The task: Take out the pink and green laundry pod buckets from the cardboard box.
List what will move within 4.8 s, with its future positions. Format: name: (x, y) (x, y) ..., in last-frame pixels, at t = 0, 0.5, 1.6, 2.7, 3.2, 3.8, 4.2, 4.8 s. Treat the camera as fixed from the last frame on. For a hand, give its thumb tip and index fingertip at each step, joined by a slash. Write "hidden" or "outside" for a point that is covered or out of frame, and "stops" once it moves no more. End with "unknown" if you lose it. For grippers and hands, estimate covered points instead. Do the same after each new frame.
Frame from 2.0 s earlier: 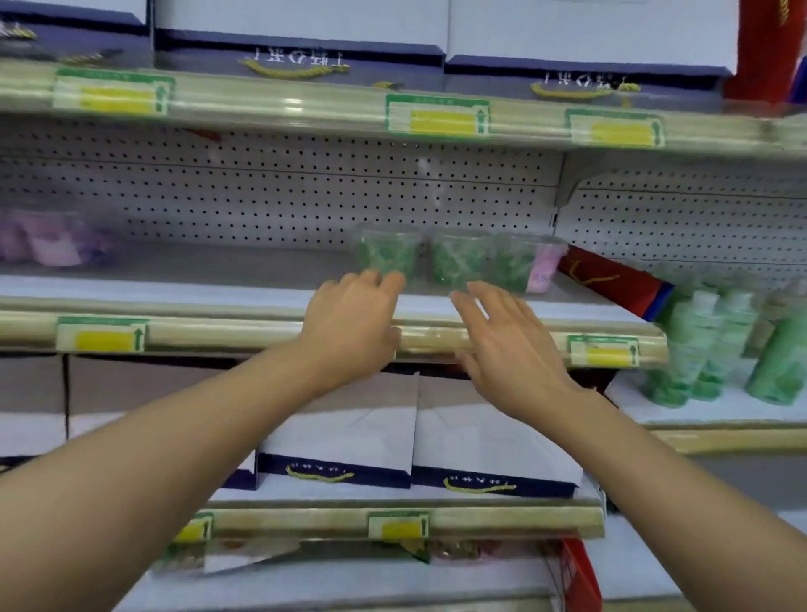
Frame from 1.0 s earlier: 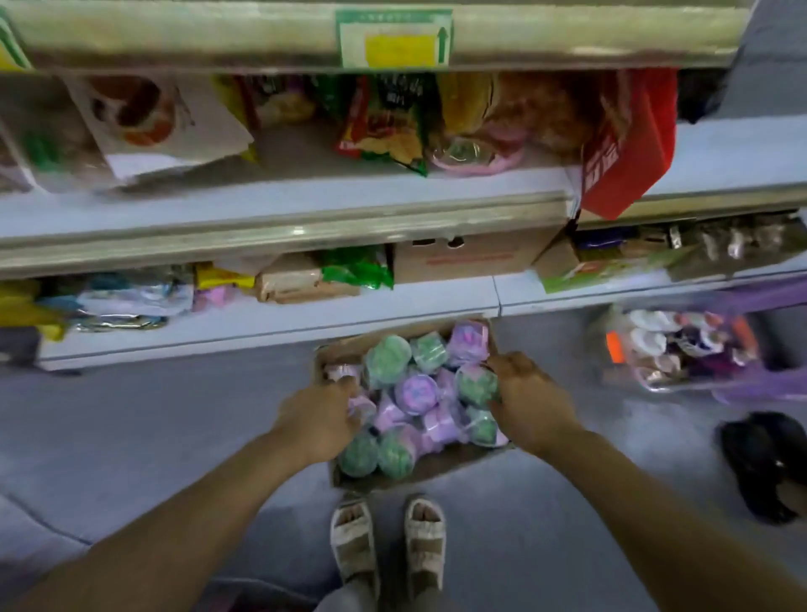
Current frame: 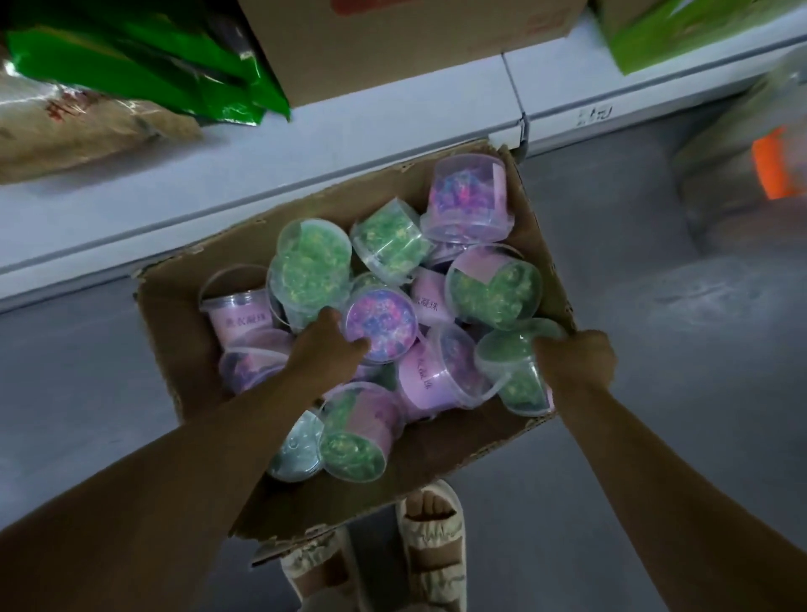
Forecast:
green laundry pod bucket: (523, 366) (505, 357) (371, 343) (345, 307) hidden hidden hidden hidden
pink laundry pod bucket: (380, 323) (382, 326) (266, 327) (208, 313) hidden hidden hidden hidden
left hand: (370, 336)/(339, 317) (380, 313)/(351, 313) (298, 358)/(264, 340) (159, 311)/(158, 313) unknown
right hand: (541, 337)/(572, 345) (552, 328)/(552, 328) (400, 329)/(407, 345) (395, 294)/(387, 305) unknown

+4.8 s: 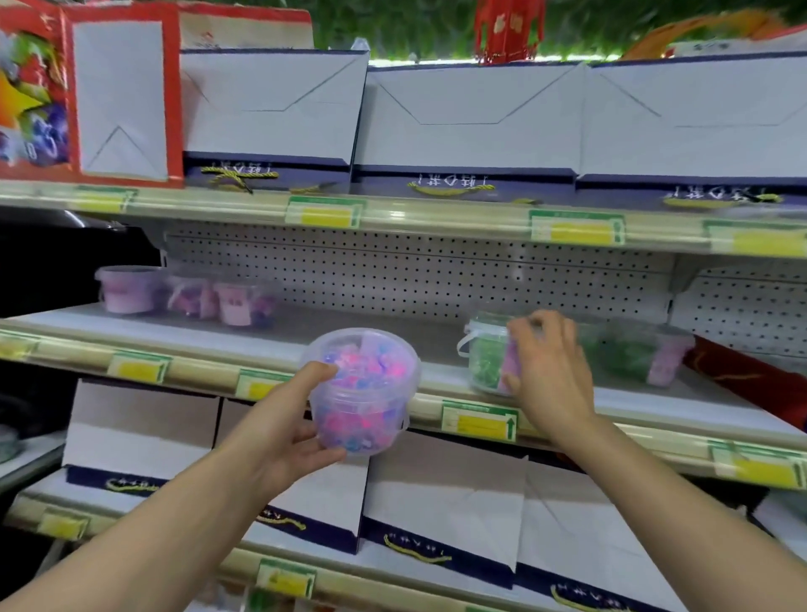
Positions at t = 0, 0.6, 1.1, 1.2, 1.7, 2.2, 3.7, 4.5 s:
pink laundry pod bucket: (361, 389) (317, 324) (306, 319) (303, 317) (310, 312) stops
left hand: (343, 368)/(334, 372) (287, 300)/(288, 312) (272, 334)/(263, 310) (264, 337)/(258, 307) (255, 350)/(255, 311) (345, 562)/(350, 502) outside outside
right hand: (512, 370)/(517, 329) (341, 300)/(339, 312) (320, 303)/(331, 299) (299, 315)/(315, 284) (285, 340)/(295, 300) (392, 598)/(395, 540) outside outside

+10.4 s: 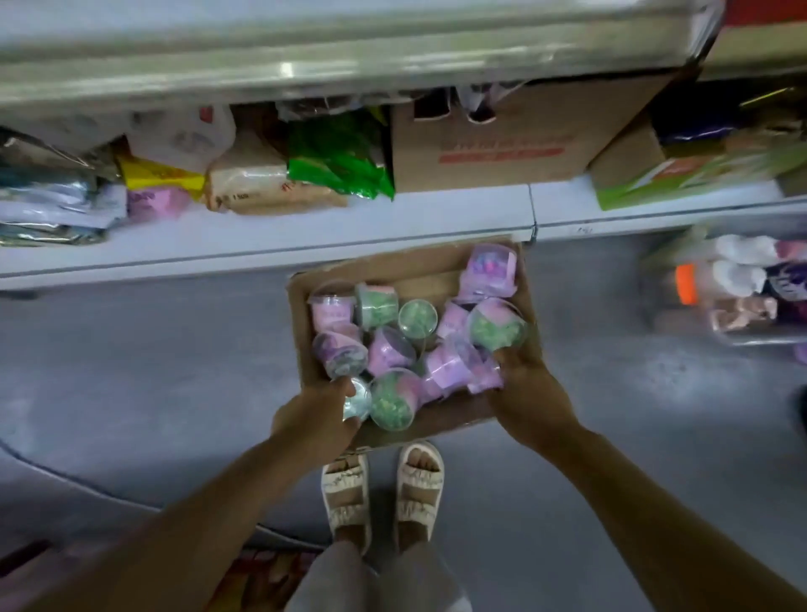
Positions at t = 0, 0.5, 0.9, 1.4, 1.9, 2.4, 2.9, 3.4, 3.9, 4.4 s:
green laundry pod bucket: (395, 399) (395, 399) (396, 399) (387, 377) (390, 404) (388, 401) (362, 340) hidden hidden hidden
pink laundry pod bucket: (451, 363) (451, 363) (451, 360) (452, 338) (444, 344) (442, 344) (445, 305) hidden hidden hidden
left hand: (360, 414)/(355, 392) (387, 384)/(367, 395) (410, 381)/(376, 377) (401, 386)/(380, 346) (391, 372)/(366, 370) (391, 379)/(378, 387) (347, 334)/(333, 335) unknown
right hand: (483, 383)/(493, 347) (474, 366)/(479, 375) (467, 361)/(473, 363) (467, 346)/(470, 346) (457, 347)/(462, 351) (448, 339)/(460, 340) (462, 306)/(469, 302) unknown

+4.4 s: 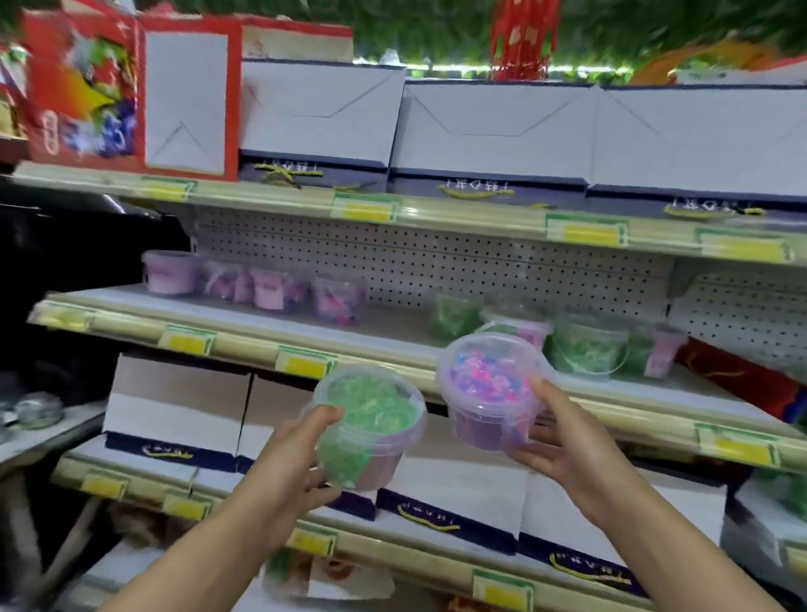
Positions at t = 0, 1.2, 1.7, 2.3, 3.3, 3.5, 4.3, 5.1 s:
green laundry pod bucket: (367, 425) (266, 297) (336, 298) (434, 325) (449, 330) (449, 330) hidden hidden
pink laundry pod bucket: (493, 390) (368, 312) (393, 303) (393, 303) (393, 303) (393, 303) hidden hidden
left hand: (347, 411)/(337, 408) (247, 279)/(255, 289) (324, 279)/(325, 291) (439, 300)/(422, 319) (461, 369)/(447, 320) (487, 457)/(482, 409) outside outside
right hand: (528, 376)/(518, 385) (394, 343)/(385, 315) (425, 307)/(421, 283) (478, 343)/(489, 314) (524, 413)/(529, 359) (531, 499)/(531, 439) outside outside

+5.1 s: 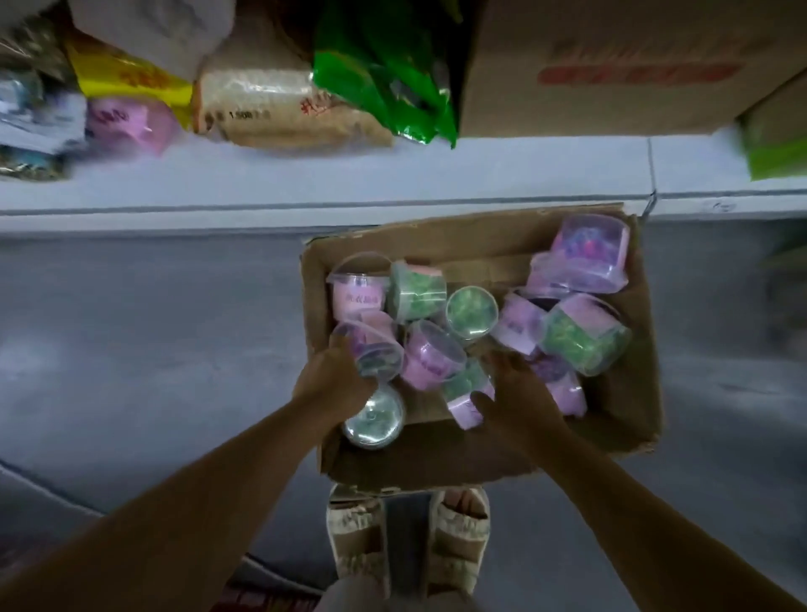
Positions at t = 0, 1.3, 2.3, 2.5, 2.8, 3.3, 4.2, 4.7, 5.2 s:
pink laundry pod bucket: (371, 346) (390, 336) (440, 300) (433, 300) (433, 297) (373, 177) hidden hidden hidden
pink laundry pod bucket: (431, 355) (452, 342) (509, 322) (511, 319) (515, 314) (632, 194) hidden hidden hidden
left hand: (380, 377)/(362, 341) (388, 372)/(371, 302) (437, 276)/(415, 270) (444, 289)/(413, 295) (425, 285)/(415, 295) (335, 174)/(305, 153) unknown
right hand: (475, 393)/(481, 354) (472, 339)/(474, 349) (511, 325)/(534, 329) (513, 324)/(538, 327) (525, 321)/(542, 317) (655, 234)/(644, 217) unknown

